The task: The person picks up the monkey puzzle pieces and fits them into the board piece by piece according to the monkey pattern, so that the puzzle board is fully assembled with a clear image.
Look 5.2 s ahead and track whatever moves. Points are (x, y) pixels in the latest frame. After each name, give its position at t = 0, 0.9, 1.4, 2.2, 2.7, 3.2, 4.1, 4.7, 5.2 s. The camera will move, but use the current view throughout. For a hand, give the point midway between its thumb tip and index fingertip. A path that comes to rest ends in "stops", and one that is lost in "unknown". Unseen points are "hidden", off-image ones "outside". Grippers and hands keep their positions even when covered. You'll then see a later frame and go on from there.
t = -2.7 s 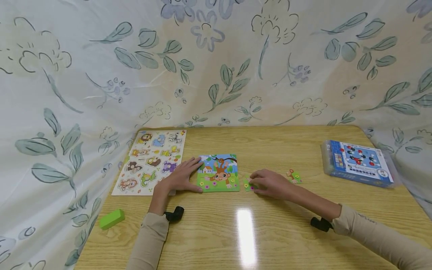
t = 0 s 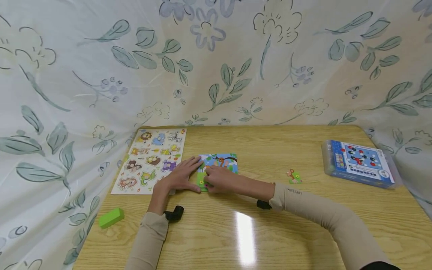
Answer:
green puzzle piece with monkey face part: (278, 190) (278, 190) (278, 190) (278, 190) (278, 190) (276, 190) (277, 189) (277, 188) (270, 184)
right hand: (209, 186) (220, 185) (279, 190) (282, 192) (279, 192) (281, 194) (282, 191) (282, 191) (275, 185)

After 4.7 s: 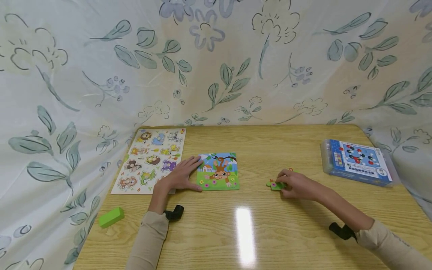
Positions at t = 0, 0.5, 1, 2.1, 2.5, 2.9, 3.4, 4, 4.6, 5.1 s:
green puzzle piece with monkey face part: (276, 185) (269, 181) (233, 178) (215, 181) stops
right hand: (281, 188) (275, 183) (237, 180) (222, 185) (219, 185) (218, 185) (217, 184) (218, 187) (293, 181) (295, 180)

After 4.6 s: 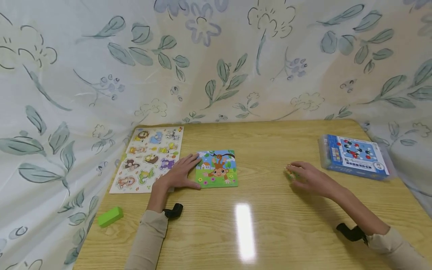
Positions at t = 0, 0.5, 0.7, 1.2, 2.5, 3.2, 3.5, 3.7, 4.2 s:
green puzzle piece with monkey ear: (291, 173) (292, 172) (292, 172) (292, 172) (258, 179) (229, 177) stops
right hand: (291, 176) (293, 175) (293, 175) (292, 174) (260, 180) (231, 181) stops

